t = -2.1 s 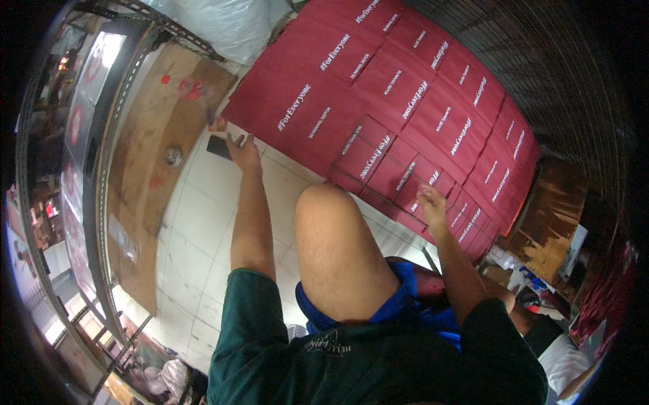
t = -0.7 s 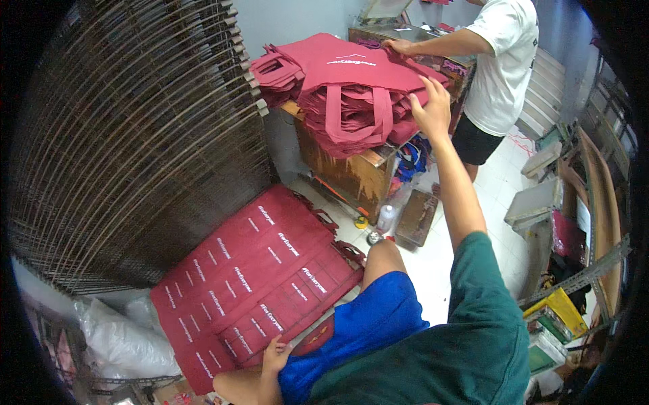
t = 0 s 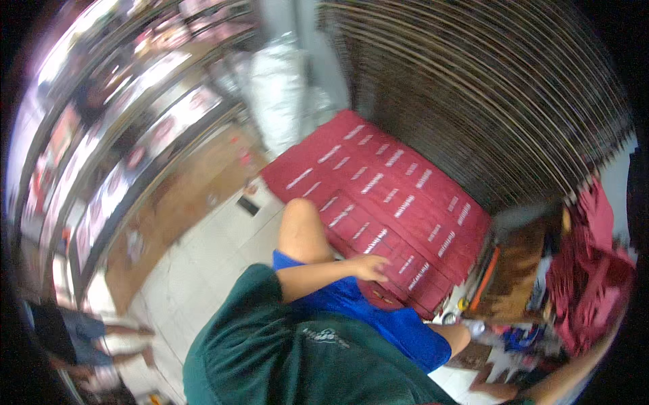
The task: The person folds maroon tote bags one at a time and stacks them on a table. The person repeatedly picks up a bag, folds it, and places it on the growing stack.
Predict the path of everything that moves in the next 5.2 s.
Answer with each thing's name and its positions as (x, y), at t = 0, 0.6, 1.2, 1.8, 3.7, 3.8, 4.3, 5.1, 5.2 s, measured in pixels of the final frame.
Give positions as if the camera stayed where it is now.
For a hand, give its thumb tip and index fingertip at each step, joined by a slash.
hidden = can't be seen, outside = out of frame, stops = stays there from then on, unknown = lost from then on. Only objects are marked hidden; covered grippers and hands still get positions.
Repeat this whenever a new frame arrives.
maroon printed tote bag: (600, 283) (539, 277) (433, 214) (365, 209) (340, 218) (339, 217) (340, 214) (352, 215) (352, 215)
left hand: (386, 283)/(390, 264) (442, 219)/(469, 245) (394, 179)/(399, 173) (317, 174)/(318, 173) (302, 221)/(298, 216) (299, 222)/(295, 218) (299, 214)/(293, 208) (389, 280)/(395, 267) (385, 300)/(392, 289)
right hand: (603, 303)/(615, 292) (430, 296)/(437, 269) (503, 317)/(494, 285) (429, 255)/(432, 250) (403, 266)/(407, 265) (403, 264)/(407, 263) (400, 268)/(405, 268) (420, 304)/(425, 302) (418, 299)/(422, 297)

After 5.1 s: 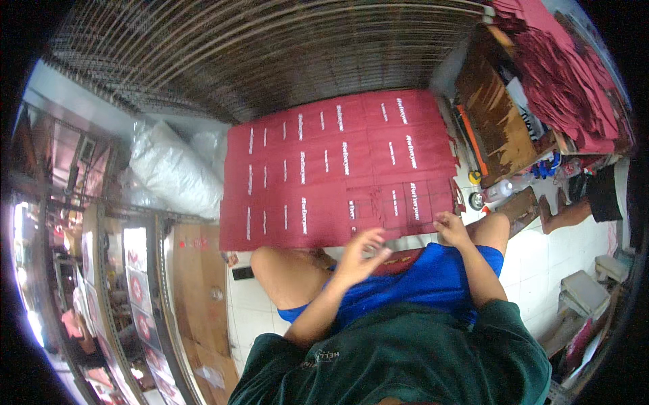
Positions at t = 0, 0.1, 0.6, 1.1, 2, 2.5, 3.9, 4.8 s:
left hand: (382, 252)/(377, 235) (399, 262)/(396, 246) (379, 250)/(370, 240) (380, 250)/(371, 239) (382, 250)/(373, 238) (383, 250)/(373, 238) (383, 250)/(375, 238) (384, 251)/(375, 246)
right hand: (435, 226)/(437, 219) (429, 223)/(431, 217) (422, 224)/(425, 218) stops

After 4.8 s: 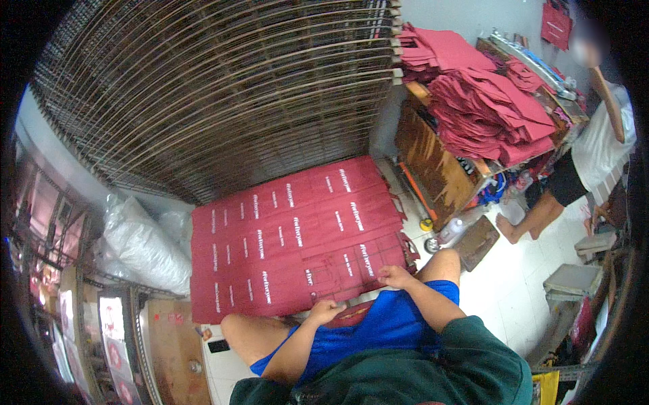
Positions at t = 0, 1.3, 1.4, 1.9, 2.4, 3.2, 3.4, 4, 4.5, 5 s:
left hand: (346, 309)/(337, 306) (356, 306)/(342, 286) (358, 305)/(343, 285) (359, 308)/(348, 295) (388, 331)/(382, 309) (381, 330)/(380, 328) (380, 335)/(380, 333) (381, 330)/(377, 330) (380, 330)/(376, 324) (380, 329)/(381, 330)
right hand: (377, 278)/(379, 270) (411, 295)/(409, 277) (407, 302)/(406, 287) (406, 290)/(403, 272) (417, 319)/(413, 302) (431, 342)/(431, 319) stops

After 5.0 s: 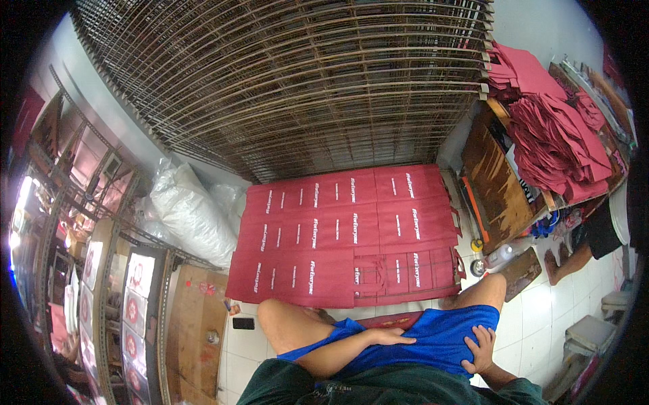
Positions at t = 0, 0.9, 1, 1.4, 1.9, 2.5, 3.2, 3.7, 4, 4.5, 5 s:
maroon printed tote bag: hidden hidden hidden hidden hidden hidden (571, 102) (594, 129) (577, 220) (470, 258) (376, 296)
left hand: (415, 340)/(414, 342) (415, 341)/(413, 343) (415, 341)/(412, 342) (414, 341)/(412, 341) (415, 341)/(414, 341) (407, 336)/(400, 340) (400, 334)/(391, 338) (433, 314)/(427, 323) (440, 259)/(499, 270) (416, 277)/(417, 247) (339, 302)/(334, 281)

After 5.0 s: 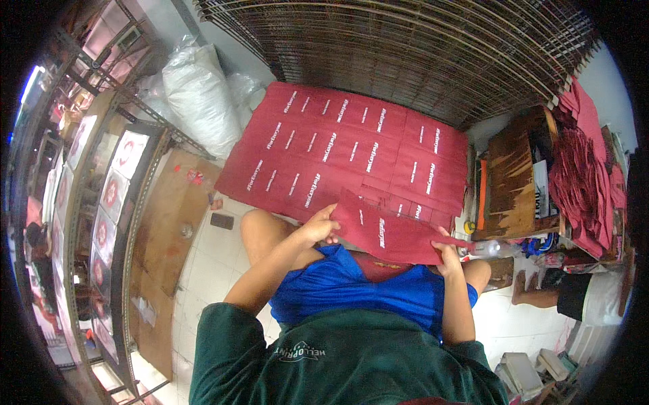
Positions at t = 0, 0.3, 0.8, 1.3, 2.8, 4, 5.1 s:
maroon printed tote bag: (385, 233) (369, 203) (355, 210) (354, 207) (356, 202) stops
maroon printed tote bag: hidden hidden hidden hidden hidden (624, 190) (435, 242)
left hand: (339, 226)/(339, 203) (319, 213)/(317, 198) (312, 223)/(309, 220) (315, 218)/(309, 218) (365, 265)/(369, 254) (398, 251)/(396, 243) (384, 243)/(386, 219)
right hand: (435, 242)/(437, 227) (421, 218)/(422, 210) (414, 223)/(416, 221) (415, 226)/(419, 225) (544, 220)/(553, 216) unknown

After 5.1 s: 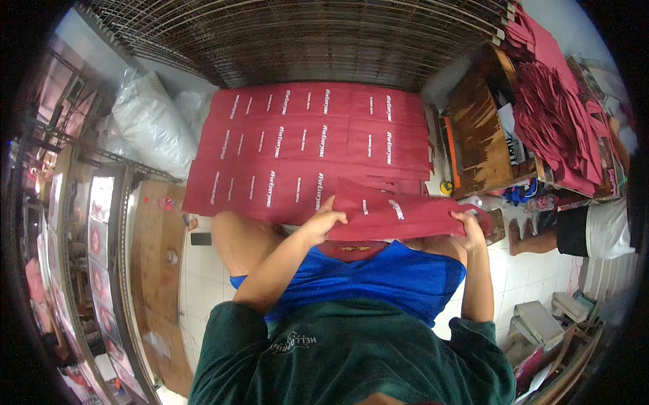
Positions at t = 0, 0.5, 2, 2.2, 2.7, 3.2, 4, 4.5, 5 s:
maroon printed tote bag: (400, 211) (379, 197) (384, 198) stops
wire drying rack shelf: (309, 40) (309, 40) (309, 40) (309, 40) (325, 18) (333, 79) (315, 146) stops
left hand: (345, 223)/(345, 197) (343, 213)/(337, 194) (341, 209)/(338, 198) (343, 156)/(332, 144) outside (311, 75)/(313, 81) (322, 203)/(323, 209) (344, 200)/(336, 195) (352, 229)/(350, 222)
right hand: (455, 216)/(453, 210) (423, 210)/(424, 211) (430, 217)/(434, 220) (448, 191)/(452, 191) (467, 228)/(470, 228) (469, 222)/(470, 223) (469, 220)/(470, 222) (467, 218)/(468, 219) (556, 187)/(559, 184)

